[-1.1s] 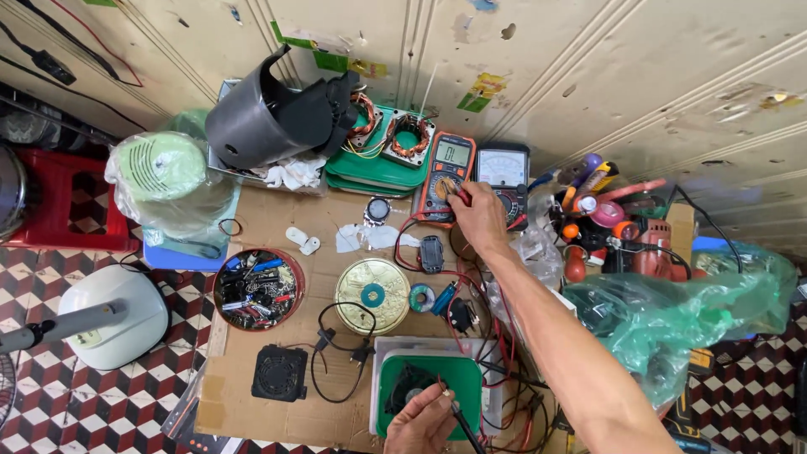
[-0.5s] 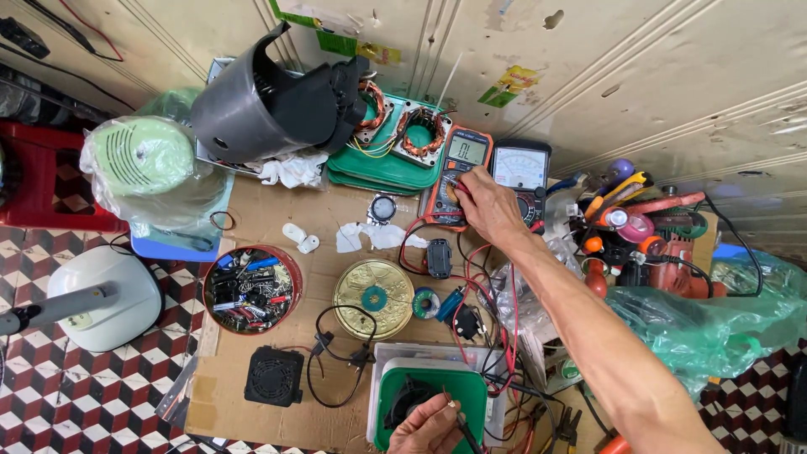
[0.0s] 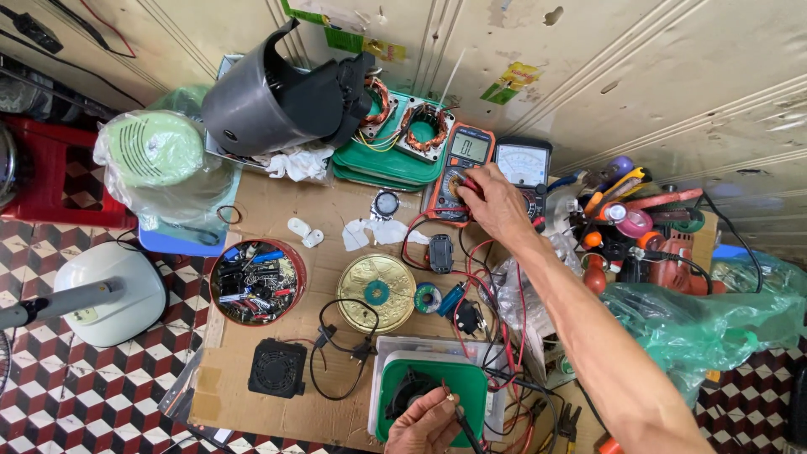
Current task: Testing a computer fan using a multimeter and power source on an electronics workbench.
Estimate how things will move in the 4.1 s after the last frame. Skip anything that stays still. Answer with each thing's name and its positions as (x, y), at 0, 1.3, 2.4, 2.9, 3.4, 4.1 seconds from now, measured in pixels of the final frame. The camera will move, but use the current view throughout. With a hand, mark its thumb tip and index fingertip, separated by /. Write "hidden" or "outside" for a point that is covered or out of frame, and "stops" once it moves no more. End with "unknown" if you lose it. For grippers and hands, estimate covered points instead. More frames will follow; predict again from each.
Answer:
red multimeter probe: (470, 184) (510, 260) outside (475, 453) stops
black multimeter probe: (467, 429) (469, 450) outside outside outside outside
left hand: (445, 408)/(443, 395) (445, 414)/(445, 402) (457, 423)/(459, 405) (456, 428)/(458, 410) (450, 417)/(453, 402) (451, 417)/(454, 403)
right hand: (461, 191)/(465, 179) (514, 265)/(511, 252) (478, 453)/(470, 428) (471, 451)/(466, 428) (466, 439)/(460, 418) (467, 442)/(461, 420)

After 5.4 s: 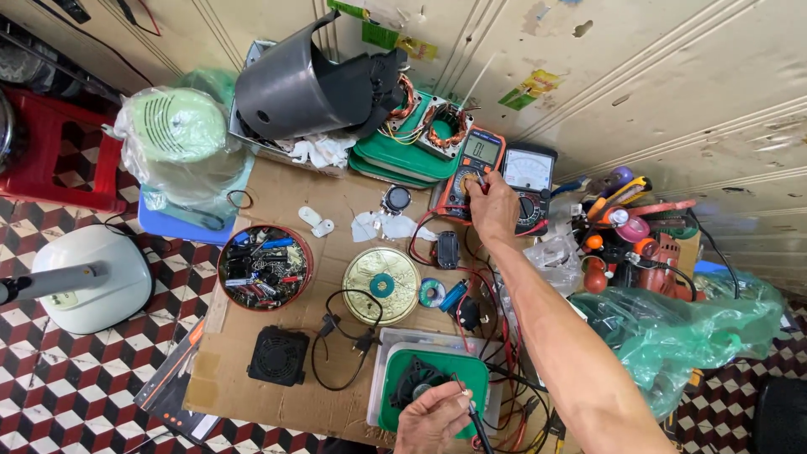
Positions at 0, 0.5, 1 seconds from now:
red multimeter probe: (484, 184) (487, 182) (505, 199)
right hand: (468, 183)/(482, 184) (469, 179)/(483, 187) (494, 197)/(499, 194)

